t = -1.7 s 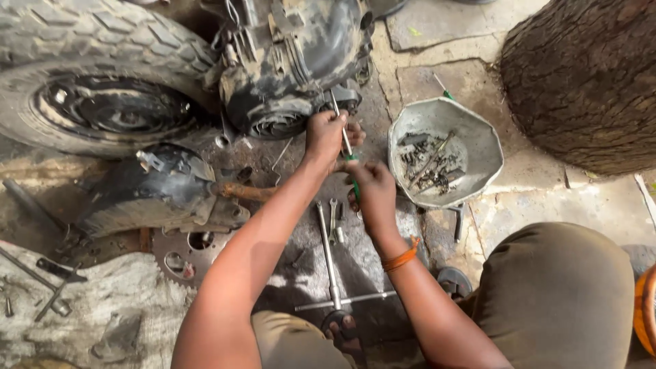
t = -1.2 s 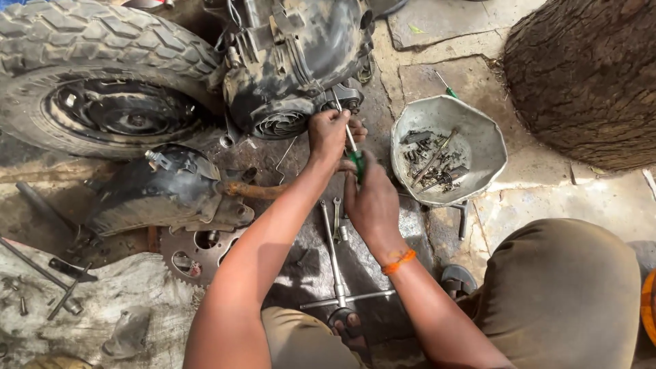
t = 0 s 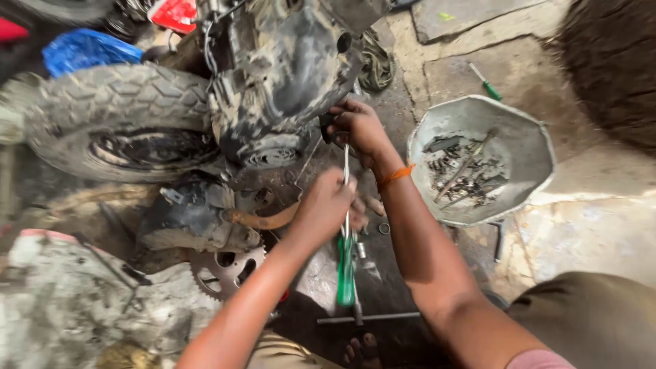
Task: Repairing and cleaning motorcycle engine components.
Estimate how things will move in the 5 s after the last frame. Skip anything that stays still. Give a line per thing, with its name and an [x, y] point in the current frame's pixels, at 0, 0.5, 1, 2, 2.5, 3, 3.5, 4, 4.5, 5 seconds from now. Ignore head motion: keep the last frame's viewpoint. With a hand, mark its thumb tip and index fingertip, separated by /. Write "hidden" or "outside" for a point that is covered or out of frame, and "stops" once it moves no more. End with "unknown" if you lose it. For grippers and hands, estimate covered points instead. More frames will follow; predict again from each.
large green-handled screwdriver: [346, 231] [379, 176] [377, 184] [429, 163] [480, 123] stops
dented metal parts bowl: [480, 160] [480, 160] [480, 160] [480, 160] [480, 160] [480, 160] [471, 119] [473, 120] [479, 120] [479, 120]
left hand: [355, 181]/[354, 191] [332, 162]/[334, 160] [328, 162]/[333, 162] [370, 166]/[362, 165] [362, 202]/[357, 186] [337, 175]/[340, 175] [346, 171]/[334, 167] [334, 199]/[324, 179] [234, 104]/[214, 94] [236, 111]/[229, 88]
right hand: [339, 118]/[333, 105] [334, 121]/[327, 112] [338, 124]/[331, 115] [454, 153]/[458, 144] [469, 136]/[473, 141] [454, 115]/[466, 109] [533, 152]/[535, 172] unknown

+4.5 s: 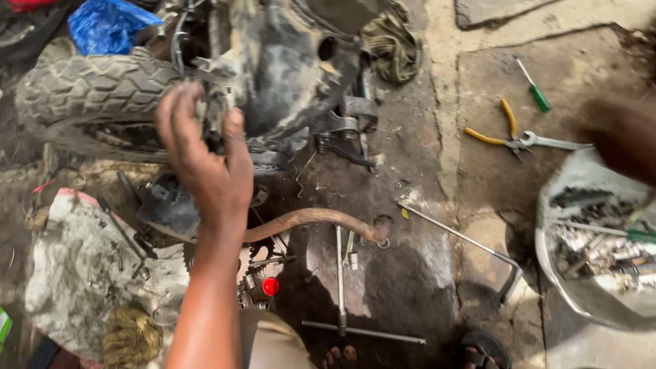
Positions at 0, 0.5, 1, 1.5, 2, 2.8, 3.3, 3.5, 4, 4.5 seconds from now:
olive green rag: [394, 45] [423, 41] [485, 94] [511, 189] [359, 193] [293, 190] [280, 284] outside [283, 259] [129, 317]
left hand: [241, 107]/[217, 90] [240, 119]/[238, 83] [278, 107]/[278, 75] [311, 113]/[290, 90] [308, 135]/[311, 85] [241, 169]/[276, 116] [438, 284]/[413, 192] [403, 297]/[414, 235] [369, 214]/[390, 185] [338, 184]/[375, 92]
right hand: [589, 147]/[587, 135] [437, 58]/[458, 43] [577, 75]/[563, 68] [547, 174]/[563, 161] [406, 180]/[413, 161] [262, 247]/[343, 161] [454, 286]/[412, 171] outside/[569, 76] [311, 260]/[314, 201] [429, 220]/[450, 175]

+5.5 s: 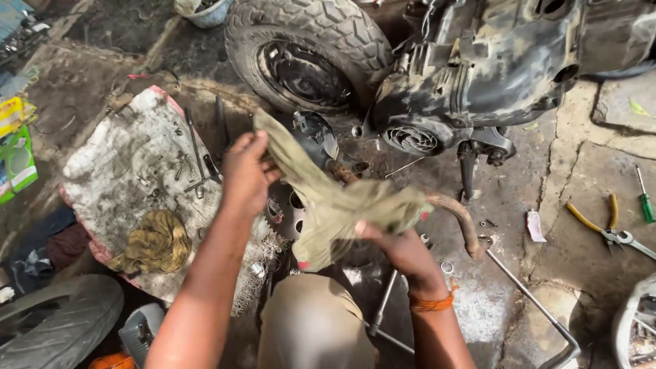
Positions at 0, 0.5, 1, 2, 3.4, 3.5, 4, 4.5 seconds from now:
olive green rag: [333, 203] [322, 204] [339, 200] [341, 207] [336, 215] [334, 219] [341, 234] [331, 238]
left hand: [265, 133]/[273, 138] [270, 175]/[286, 173] [309, 155]/[310, 155] [335, 168]/[349, 153] [335, 155]/[340, 148] [341, 155]/[350, 147] [362, 196]/[356, 198] [329, 174]/[325, 169]
right hand: [354, 244]/[352, 219] [365, 231]/[360, 227] [352, 259]/[352, 237] [351, 252]/[352, 229] [326, 262]/[327, 246] [329, 261]/[329, 243] [320, 280]/[318, 260] [315, 275]/[314, 250]

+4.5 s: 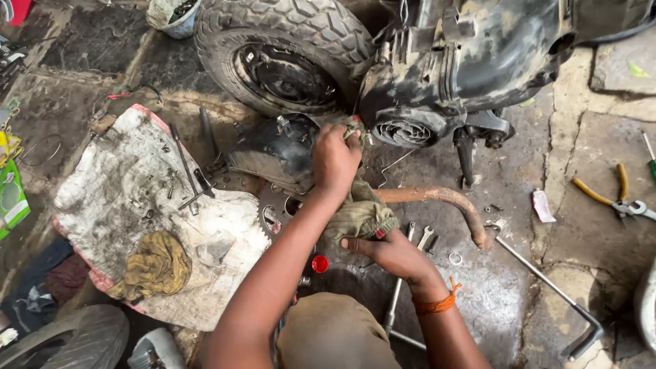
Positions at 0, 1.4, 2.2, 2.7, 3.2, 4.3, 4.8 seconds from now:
olive green rag: [359, 203] [368, 253] outside hidden hidden [486, 237] [576, 230]
left hand: [350, 137]/[346, 132] [351, 233]/[355, 208] outside outside [340, 281]/[299, 307] outside outside
right hand: [345, 242]/[342, 218] [353, 341]/[380, 284] outside outside outside [507, 229]/[486, 224] [582, 233]/[544, 231]

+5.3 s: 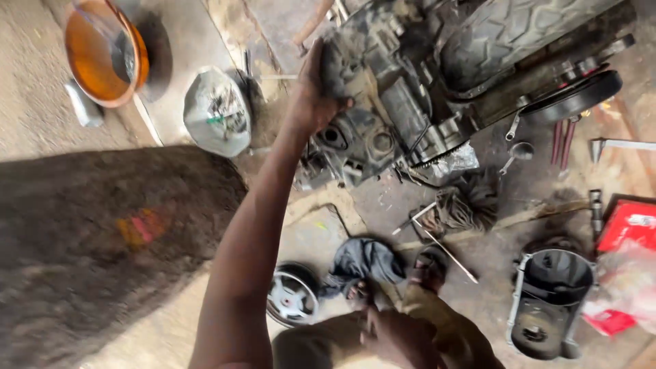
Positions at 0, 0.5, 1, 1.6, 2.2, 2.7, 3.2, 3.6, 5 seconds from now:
olive green rag: [395, 275] [389, 280] [363, 260] [365, 262] [367, 268] [368, 237] [370, 238] [375, 257] [489, 253]
left hand: [356, 101]/[318, 36] [347, 62]/[334, 33] [362, 40]/[339, 22] [291, 161]/[326, 143] [264, 166]/[311, 137] [279, 167]/[320, 156] [292, 172]/[330, 157] [303, 172]/[329, 188] [274, 122]/[307, 112]
right hand: [363, 331]/[370, 307] [386, 296]/[389, 274] [366, 264]/[351, 247] [375, 273]/[364, 248] [374, 273]/[365, 252] [373, 251]/[371, 241] [369, 252]/[365, 233] [373, 262]/[372, 252] [511, 248]/[507, 224]

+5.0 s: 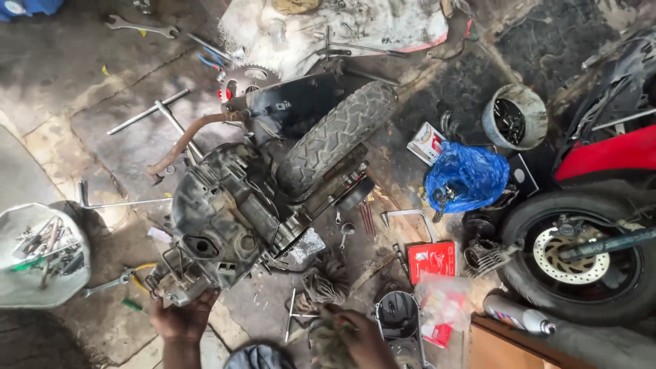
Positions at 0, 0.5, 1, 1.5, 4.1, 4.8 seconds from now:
olive green rag: [330, 336] [327, 346] [324, 356] [308, 357] [322, 272] [322, 272]
bent metal holder tool with flat handle: [410, 215] [410, 215] [410, 215] [410, 215] [521, 149] [436, 268]
right hand: [340, 328]/[335, 313] [352, 340]/[348, 324] [339, 337]/[334, 324] [326, 356]/[329, 327] [540, 137]/[530, 132] [438, 361]/[422, 353]

